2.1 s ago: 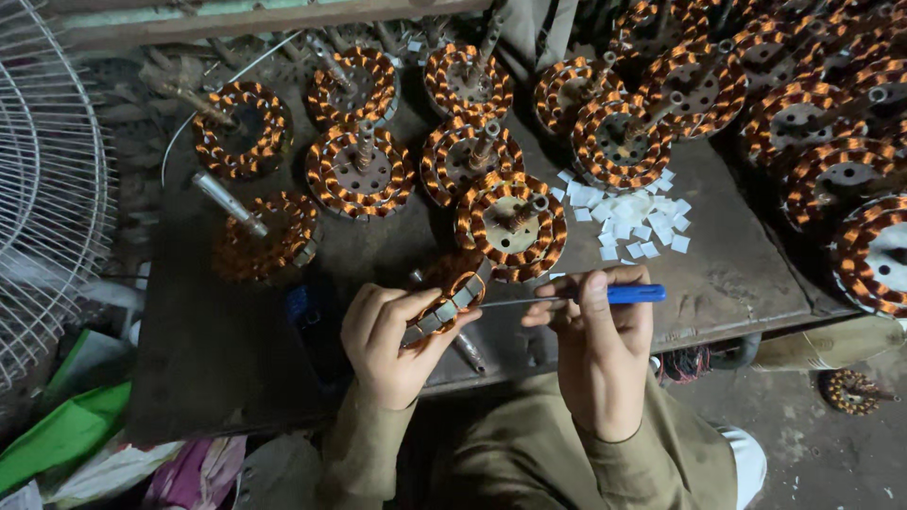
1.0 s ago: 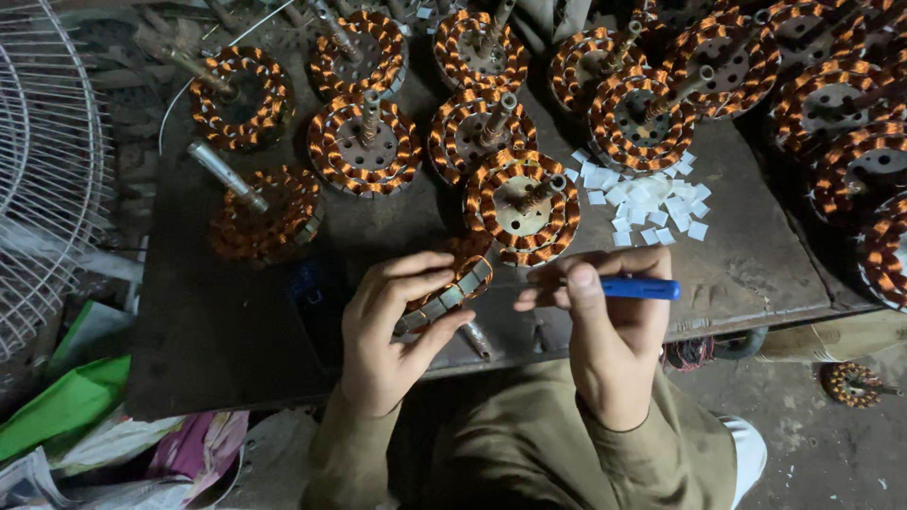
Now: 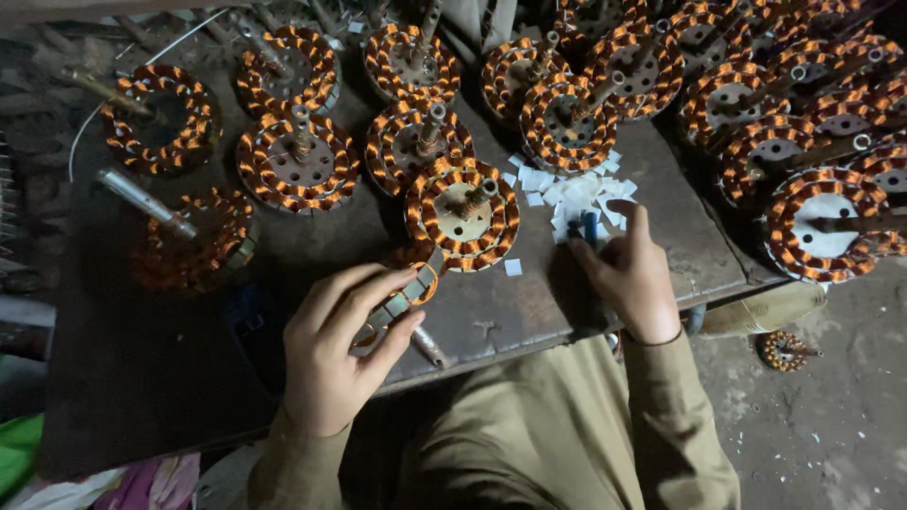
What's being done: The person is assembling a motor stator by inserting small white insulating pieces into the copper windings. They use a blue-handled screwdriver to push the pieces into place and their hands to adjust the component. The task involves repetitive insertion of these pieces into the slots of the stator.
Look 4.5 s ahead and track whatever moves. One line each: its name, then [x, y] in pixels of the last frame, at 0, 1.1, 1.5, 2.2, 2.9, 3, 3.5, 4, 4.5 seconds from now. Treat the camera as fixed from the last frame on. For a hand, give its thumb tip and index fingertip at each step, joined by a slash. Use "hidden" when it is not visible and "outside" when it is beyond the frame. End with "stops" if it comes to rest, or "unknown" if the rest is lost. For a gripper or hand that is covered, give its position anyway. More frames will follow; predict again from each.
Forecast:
copper-wound stator with shaft: [397, 300] [383, 303] [377, 304] [370, 309] [366, 317] [363, 321] [367, 316] [376, 304] [371, 301]
blue-handled screwdriver: [592, 252] [558, 253] stops
small white insulating piece: hidden [430, 300] [418, 314] [412, 315] [408, 315] [408, 317] [404, 317] hidden hidden
left hand: [418, 313]/[404, 270] [406, 318]/[380, 283] [400, 319]/[373, 288] [398, 328]/[372, 292] [390, 329]/[371, 296] [389, 330]/[369, 297] [390, 340]/[368, 296] [413, 319]/[366, 284] [415, 306]/[366, 287]
right hand: [577, 244]/[611, 210] [458, 320]/[451, 304] [456, 332]/[441, 315] [443, 342]/[433, 326] [429, 338]/[414, 326] [428, 341]/[412, 327] [429, 340]/[411, 318] [416, 329]/[404, 261] [410, 316]/[398, 258]

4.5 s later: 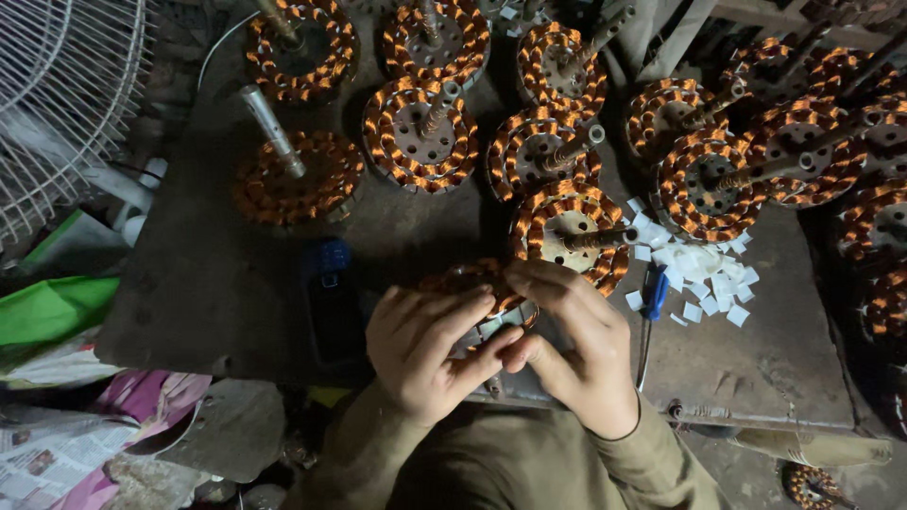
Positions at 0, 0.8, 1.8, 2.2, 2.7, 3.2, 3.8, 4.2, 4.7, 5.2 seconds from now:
copper-wound stator with shaft: [476, 312] [477, 326] [475, 326] [469, 326] [464, 329] [469, 332] [478, 332] [476, 326] [482, 324] [483, 330]
blue-handled screwdriver: [651, 317] [671, 300] [642, 449] [599, 428] [575, 437] [597, 392] [652, 399] [598, 466] [754, 366] [717, 321]
left hand: [517, 332]/[483, 298] [465, 344]/[446, 303] [494, 364]/[482, 306] [482, 364]/[481, 307] [485, 360]/[478, 312] [496, 356]/[479, 318] [499, 350]/[480, 315] [497, 343]/[481, 313] [498, 342]/[483, 309] [504, 347]/[488, 314]
right hand: [506, 339]/[518, 277] [658, 307]/[685, 317] [633, 454]/[675, 417] [589, 429]/[638, 406] [554, 408]/[623, 399] [604, 390]/[640, 367] [650, 367]/[683, 372] [610, 409]/[632, 420] [737, 324]/[820, 334] [667, 312]/[672, 296]

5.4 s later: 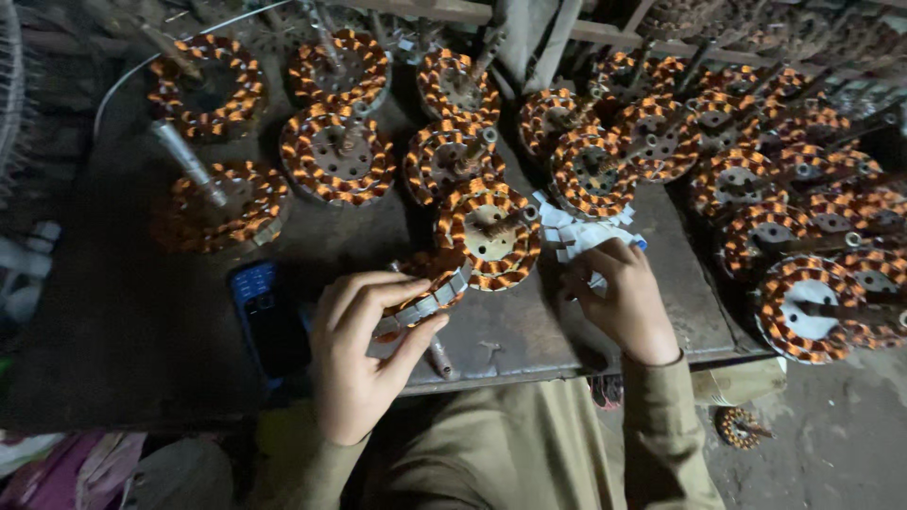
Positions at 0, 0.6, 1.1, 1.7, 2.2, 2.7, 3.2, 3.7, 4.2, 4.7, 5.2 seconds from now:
small white insulating piece: hidden [462, 307] [452, 317] [448, 316] [450, 315] [452, 316] [445, 317] [441, 316] [442, 316] hidden hidden
left hand: [442, 317]/[419, 285] [437, 319]/[414, 285] [438, 323]/[416, 284] [438, 322]/[418, 286] [439, 321]/[419, 286] [438, 320]/[419, 286] [433, 326]/[418, 289] [425, 333]/[418, 290] [419, 335]/[418, 292] [425, 340]/[416, 292] [441, 324]/[411, 291]
right hand: [576, 278]/[572, 266] [482, 322]/[482, 313] [495, 336]/[476, 317] [477, 331]/[470, 327] [465, 319]/[482, 328] [462, 322]/[476, 329] [457, 339]/[458, 336] [454, 331]/[453, 334] [442, 324]/[444, 333] [444, 341]/[438, 328] [441, 331]/[443, 270]

